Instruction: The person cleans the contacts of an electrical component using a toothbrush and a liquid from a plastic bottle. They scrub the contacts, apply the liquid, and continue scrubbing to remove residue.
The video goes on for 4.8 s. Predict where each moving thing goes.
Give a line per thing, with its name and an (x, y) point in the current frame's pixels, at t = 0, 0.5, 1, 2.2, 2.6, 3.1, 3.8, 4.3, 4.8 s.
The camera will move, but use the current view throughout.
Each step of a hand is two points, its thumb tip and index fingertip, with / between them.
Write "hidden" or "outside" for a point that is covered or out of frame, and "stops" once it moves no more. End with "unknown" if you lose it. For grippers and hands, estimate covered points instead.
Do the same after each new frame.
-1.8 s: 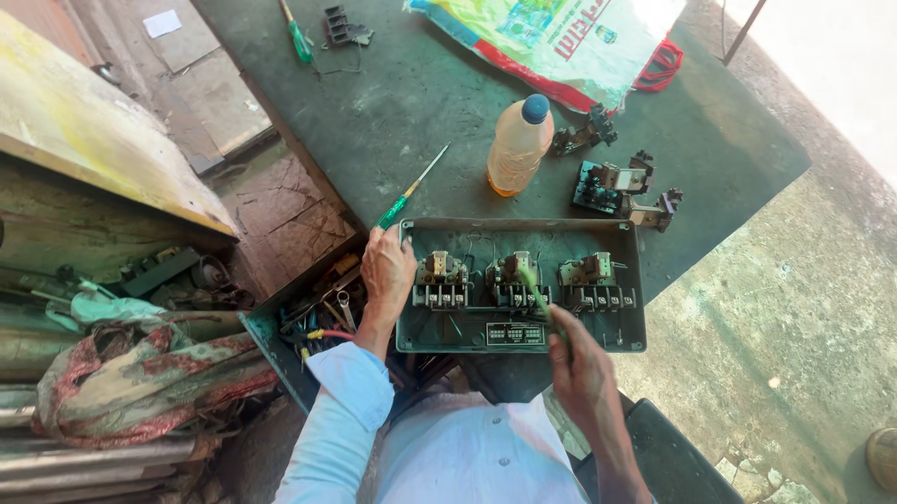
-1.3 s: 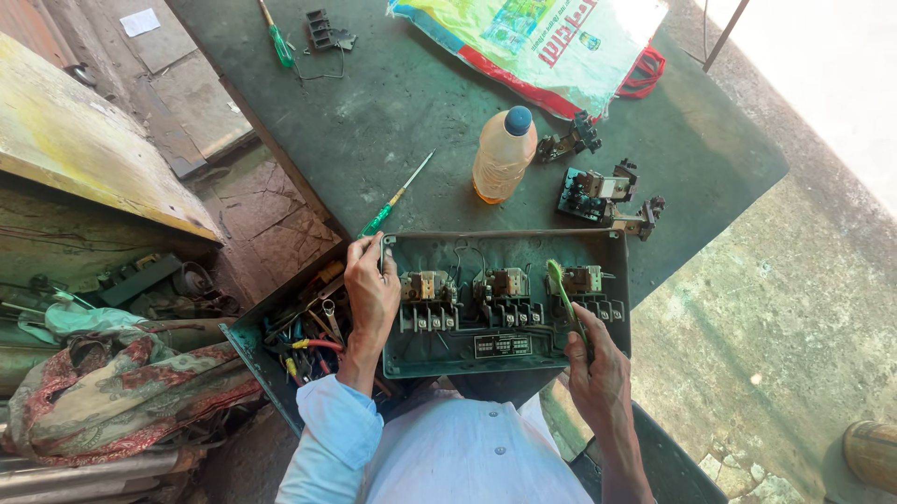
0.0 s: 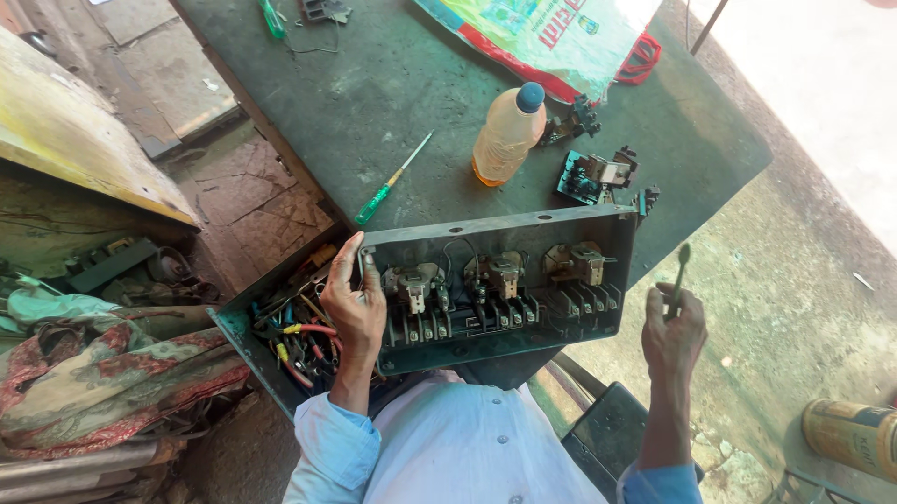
dark metal electrical box with contactors: (498, 288) (503, 293) (633, 303) (562, 355) (546, 350) (550, 367) (553, 356) (566, 305) (522, 294)
green toothbrush: (677, 284) hidden hidden outside (736, 500) outside outside (859, 329) (701, 256)
left hand: (369, 256)/(358, 234) (371, 260)/(356, 237) (443, 268)/(438, 227) (416, 274)/(401, 258) (403, 276)/(389, 260) (395, 288)/(377, 273) (394, 283)/(375, 268) (375, 259)/(373, 239) (382, 275)/(384, 258)
right hand: (659, 297)/(662, 295) (611, 279)/(605, 277) (809, 351)/(836, 291) (723, 493)/(732, 362) (733, 500)/(725, 376) (683, 477)/(696, 377) (707, 503)/(709, 383) (750, 326)/(752, 288) (640, 284)/(639, 262)

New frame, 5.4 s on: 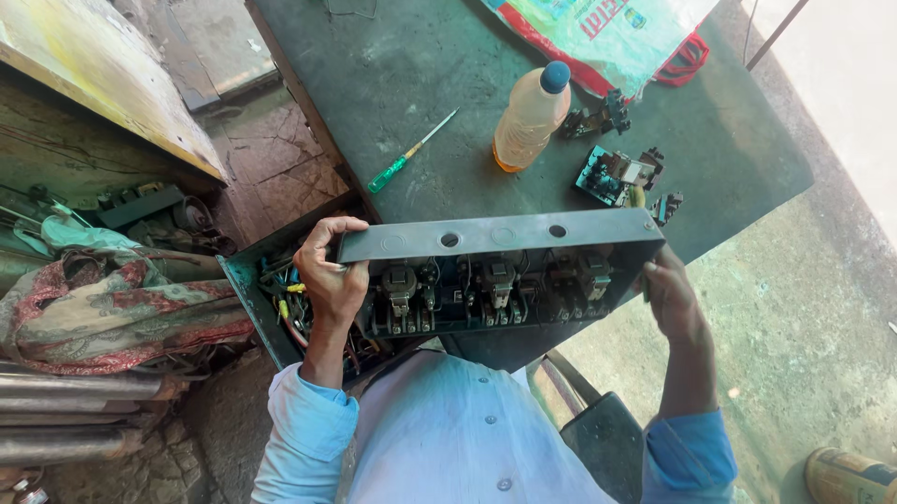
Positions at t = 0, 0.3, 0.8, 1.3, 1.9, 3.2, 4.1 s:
dark metal electrical box with contactors: (498, 273) (496, 271) (497, 276) (496, 275) (487, 283) (480, 268) (480, 268)
green toothbrush: (641, 217) (633, 200) (560, 207) (560, 207) (560, 207) hidden hidden
plastic bottle of orange liquid with blue cap: (530, 119) (530, 119) (530, 119) (527, 119) (630, 77) (738, 311) (742, 297)
left hand: (367, 242)/(359, 227) (364, 243)/(359, 228) (367, 243)/(361, 229) (364, 248)/(358, 231) (362, 237)/(361, 221) (362, 218)/(357, 211) (364, 218)/(357, 210)
right hand: (650, 265)/(629, 231) (666, 226)/(629, 225) (682, 190)/(657, 170) (533, 156)/(535, 79) (613, 109)/(648, 35) (682, 323)/(732, 260) (679, 304)/(725, 238)

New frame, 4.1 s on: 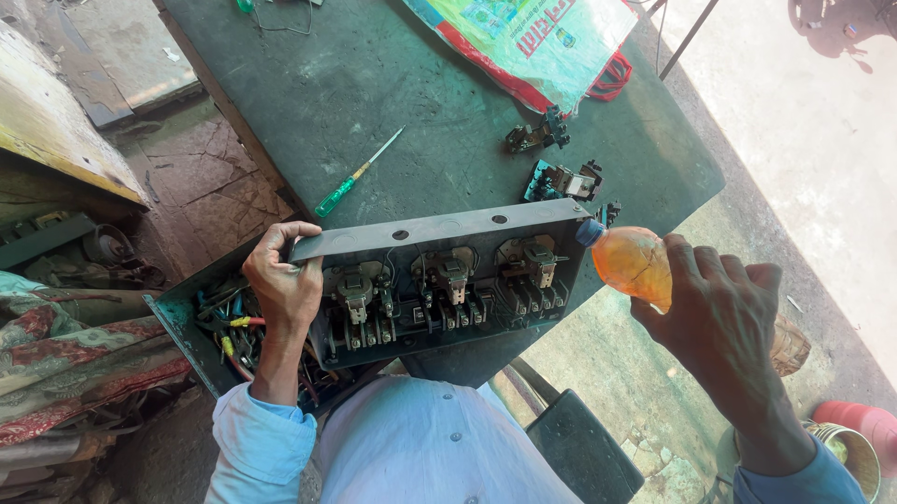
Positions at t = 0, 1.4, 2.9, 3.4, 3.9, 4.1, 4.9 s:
plastic bottle of orange liquid with blue cap: (687, 291) (686, 290) (693, 304) (700, 314) (701, 320) (702, 321) (689, 345)
right hand: (633, 302)/(668, 239) (633, 299)/(664, 235) (636, 312)/(673, 249) (641, 318)/(679, 255) (642, 325)/(679, 263) (644, 327)/(682, 263) (633, 352)/(662, 288)

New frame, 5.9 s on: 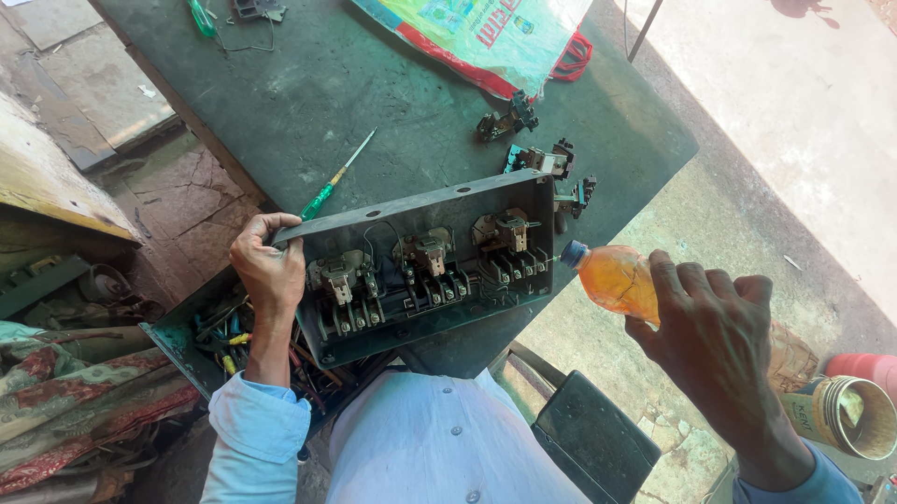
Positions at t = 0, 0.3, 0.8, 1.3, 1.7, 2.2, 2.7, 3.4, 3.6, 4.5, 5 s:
dark metal electrical box with contactors: (423, 266) (423, 267) (423, 266) (422, 265) (421, 264) (422, 264) (422, 272) (418, 275) (415, 281) stops
plastic bottle of orange liquid with blue cap: (681, 311) (686, 309) (692, 302) (673, 295) (664, 296) (650, 289) (593, 289) (578, 295) (579, 295) (577, 296) (571, 281)
left hand: (297, 228)/(296, 221) (299, 228)/(296, 219) (300, 227)/(300, 218) (302, 228)/(302, 219) (302, 227)/(302, 220) (298, 229)/(298, 221) (300, 239)/(294, 233) (311, 267)/(312, 236) (308, 271)/(323, 243) (341, 258)/(354, 224) (350, 266)/(360, 228)
right hand: (630, 322)/(656, 258) (635, 317)/(664, 254) (638, 310)/(669, 249) (616, 305)/(639, 245) (609, 305)/(628, 244) (597, 304)/(612, 237) (552, 313)/(551, 241) (540, 324)/(527, 248) (540, 325)/(531, 248) (537, 328)/(528, 249) (532, 312)/(519, 233)

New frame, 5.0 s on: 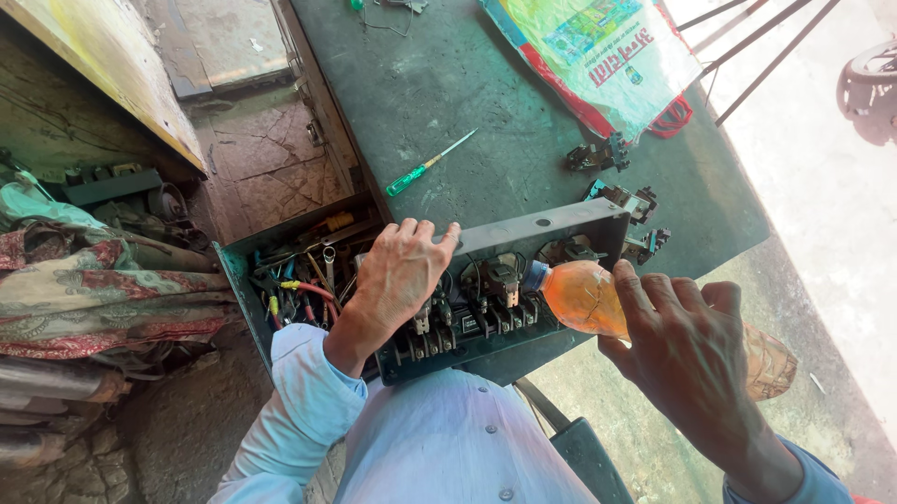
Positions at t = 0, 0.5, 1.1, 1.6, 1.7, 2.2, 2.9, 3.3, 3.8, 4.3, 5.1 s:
plastic bottle of orange liquid with blue cap: (656, 325) (655, 314) (653, 308) (666, 340) (669, 348) (666, 374) (667, 371) (657, 368) (654, 360) (618, 345) (612, 331)
left hand: (433, 254)/(452, 221) (437, 261)/(454, 227) (435, 264)/(453, 228) (434, 257)/(449, 225) (434, 254)/(449, 224) (425, 246)/(442, 221) (419, 244)/(434, 223) (421, 245)/(434, 225) (420, 246)/(424, 238) stops
right hand: (604, 345)/(616, 266) (597, 329)/(617, 255) (597, 324)/(618, 247) (608, 355)/(626, 279) (611, 360)/(627, 285) (609, 389)/(624, 310) (612, 381)/(628, 310) (603, 381)/(618, 306) (599, 372)/(619, 303) (569, 361)/(583, 287) (561, 347)/(574, 277)

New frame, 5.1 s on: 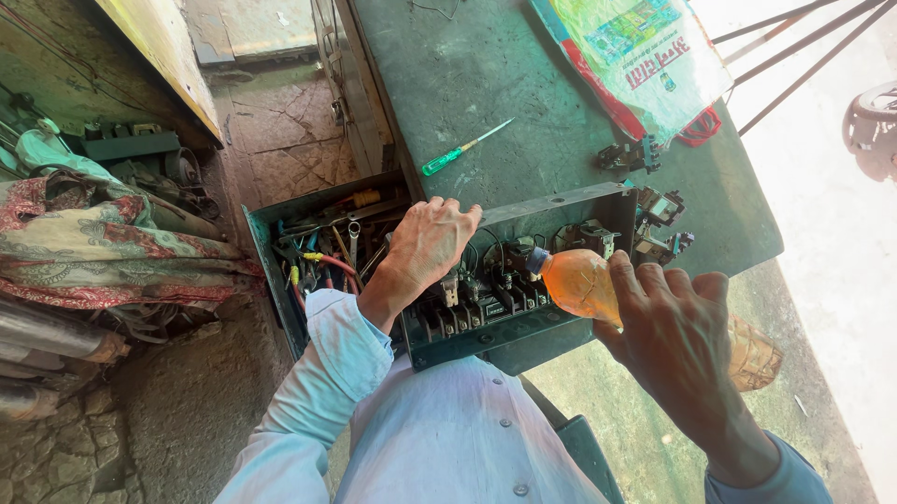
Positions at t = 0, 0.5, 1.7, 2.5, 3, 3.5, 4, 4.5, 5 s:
dark metal electrical box with contactors: (514, 273) (514, 274) (516, 273) (516, 276) (517, 278) (521, 276) (526, 271) (534, 283) (532, 286)
plastic bottle of orange liquid with blue cap: (650, 314) (660, 327) (629, 333) (631, 344) (627, 337) (629, 337) (625, 344) (627, 353) (658, 343)
right hand: (596, 328)/(617, 259) (605, 344)/(625, 271) (579, 355)/(591, 277) (579, 365)/(588, 282) (576, 356)/(587, 276) (577, 354)/(591, 274) (575, 360)/(593, 286) (576, 365)/(588, 285) (602, 354)/(626, 287)

